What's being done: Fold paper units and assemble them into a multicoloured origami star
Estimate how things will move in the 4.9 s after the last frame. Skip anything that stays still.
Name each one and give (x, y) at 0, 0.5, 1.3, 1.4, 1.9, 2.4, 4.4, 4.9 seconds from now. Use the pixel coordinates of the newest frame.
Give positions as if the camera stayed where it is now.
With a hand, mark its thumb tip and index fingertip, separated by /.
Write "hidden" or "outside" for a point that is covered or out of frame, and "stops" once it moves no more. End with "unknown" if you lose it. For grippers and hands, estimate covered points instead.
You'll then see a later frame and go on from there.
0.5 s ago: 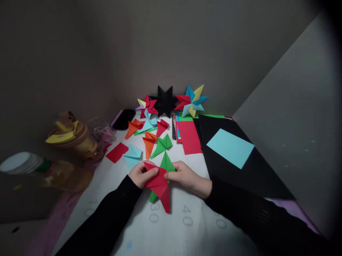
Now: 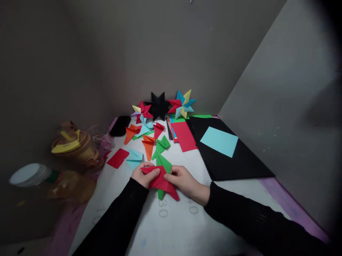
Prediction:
red and green folded paper units: (162, 178) (150, 167) (165, 175) (165, 175) (165, 175) (163, 174) (172, 157) (173, 156)
orange folded paper unit: (149, 145) (149, 145) (149, 145) (149, 145) (149, 145) (149, 145) (148, 145) (152, 153)
left hand: (161, 169)/(153, 168) (147, 160)/(139, 159) (152, 162)/(148, 171) (152, 162)/(148, 171) (154, 163)/(149, 171) (163, 172)/(161, 169) (145, 128)/(144, 127) unknown
right hand: (164, 176)/(169, 178) (164, 179)/(170, 184) (170, 165)/(172, 172) (170, 164)/(171, 172) (169, 166)/(172, 173) (166, 171)/(167, 174) (177, 154)/(178, 157) (178, 154)/(180, 158)

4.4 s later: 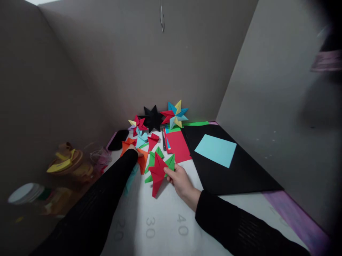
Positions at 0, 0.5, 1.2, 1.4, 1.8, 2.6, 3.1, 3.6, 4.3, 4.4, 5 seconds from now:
red and green folded paper units: (160, 171) (161, 170) (162, 168) (162, 169) (160, 170) (157, 173) stops
orange folded paper unit: (142, 159) (143, 167) (146, 184) (147, 184) (146, 185) (149, 189) (146, 193) (150, 191) (149, 191) (148, 191) (150, 196)
right hand: (164, 168)/(167, 170) (165, 168)/(168, 171) (165, 169)/(168, 173) (165, 170)/(168, 174) (163, 171)/(165, 173) (157, 178)/(161, 181) (153, 182)/(156, 185) (155, 182)/(157, 180) (155, 183)/(158, 183) (154, 183)/(157, 184) (154, 184)/(154, 180)

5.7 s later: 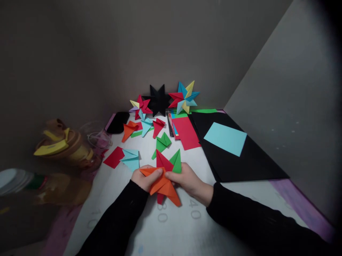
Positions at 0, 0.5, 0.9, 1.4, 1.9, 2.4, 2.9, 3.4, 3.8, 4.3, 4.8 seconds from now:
red and green folded paper units: (168, 162) (170, 160) (172, 158) (168, 161) (167, 160) (177, 151) (178, 151) (174, 154) stops
orange folded paper unit: (162, 184) (164, 181) (164, 176) (163, 182) (161, 180) (165, 162) (165, 159) (161, 163) (160, 163) (160, 163) (162, 161)
left hand: (163, 169)/(158, 174) (150, 162)/(149, 171) (153, 162)/(152, 161) (158, 165)/(154, 170) (155, 163)/(151, 166) (161, 168)/(153, 159) (163, 169)/(149, 161) (161, 167)/(161, 166) (160, 166)/(161, 165) (160, 165)/(159, 167) (164, 173)/(159, 167)
right hand: (165, 173)/(165, 172) (168, 171)/(168, 170) (169, 168)/(171, 169) (167, 168)/(169, 174) (166, 170)/(169, 176) (174, 159)/(176, 165) (173, 159)/(176, 166) (171, 162)/(173, 170) (170, 161)/(171, 171) (169, 163)/(171, 172) (169, 165)/(173, 170)

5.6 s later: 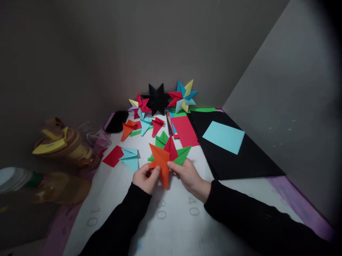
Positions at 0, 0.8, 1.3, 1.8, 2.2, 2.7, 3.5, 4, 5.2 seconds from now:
red and green folded paper units: (174, 151) (172, 152) (172, 153) (172, 153) (170, 157) (168, 158) (169, 157) (169, 158) (173, 154)
orange folded paper unit: (161, 160) (159, 162) (159, 161) (159, 161) (161, 174) (162, 178) (161, 175) (163, 179) (164, 171)
left hand: (160, 166)/(161, 167) (160, 164)/(159, 168) (160, 163)/(159, 167) (159, 163)/(159, 166) (155, 161)/(144, 155) (157, 162)/(150, 160) (150, 159)/(147, 161) (152, 166)/(154, 164) (157, 163)/(153, 165)
right hand: (168, 162)/(171, 167) (169, 161)/(171, 171) (168, 162)/(171, 171) (166, 164)/(169, 170) (167, 171)/(164, 167) (166, 171)/(162, 166) (167, 171)/(164, 167) (168, 172)/(164, 166) (169, 164)/(170, 165)

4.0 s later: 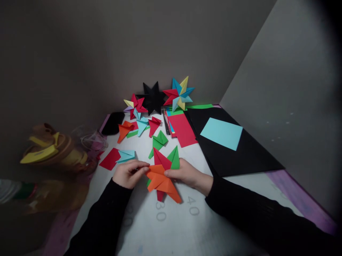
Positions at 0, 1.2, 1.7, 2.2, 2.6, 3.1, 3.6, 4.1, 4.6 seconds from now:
orange folded paper unit: (161, 181) (162, 173) (159, 176) (158, 176) (158, 175) (157, 175) (161, 176) (163, 176) (166, 186)
left hand: (148, 168)/(151, 166) (154, 165)/(150, 167) (155, 166)/(152, 171) (154, 165)/(152, 168) (154, 165)/(150, 165) (153, 164)/(146, 172) (154, 164)/(152, 167) (153, 164)/(150, 168) (160, 169)/(149, 162)
right hand: (165, 173)/(161, 167) (166, 165)/(168, 166) (165, 170)/(160, 161) (166, 163)/(167, 170) (166, 165)/(169, 172) (164, 168)/(166, 172) (166, 168)/(170, 173) (166, 166)/(170, 169) (164, 173)/(162, 169)

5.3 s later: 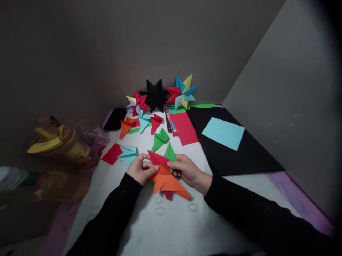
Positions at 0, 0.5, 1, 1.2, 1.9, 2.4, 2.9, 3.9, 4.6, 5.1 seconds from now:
red and green folded paper units: (164, 159) (164, 160) (163, 158) (163, 158) (168, 150) (166, 152) stops
orange folded paper unit: (167, 182) (168, 184) (163, 180) (164, 180) (165, 169) (165, 170) (164, 170) (166, 172) (166, 168) (165, 170)
left hand: (161, 166)/(152, 160) (161, 168)/(154, 161) (158, 165)/(150, 160) (158, 164)/(150, 159) (149, 159)/(148, 157) (151, 161)/(151, 159) (150, 160)/(150, 160) (153, 162)/(149, 166) (152, 161)/(150, 159) (151, 161)/(150, 161)
right hand: (167, 164)/(168, 166) (168, 166)/(168, 167) (164, 171)/(166, 171) (164, 169)/(168, 171) (169, 159)/(171, 163) (168, 160)/(171, 164) (167, 161)/(171, 165) (167, 161)/(165, 161) (169, 159)/(167, 159) (167, 161)/(172, 165)

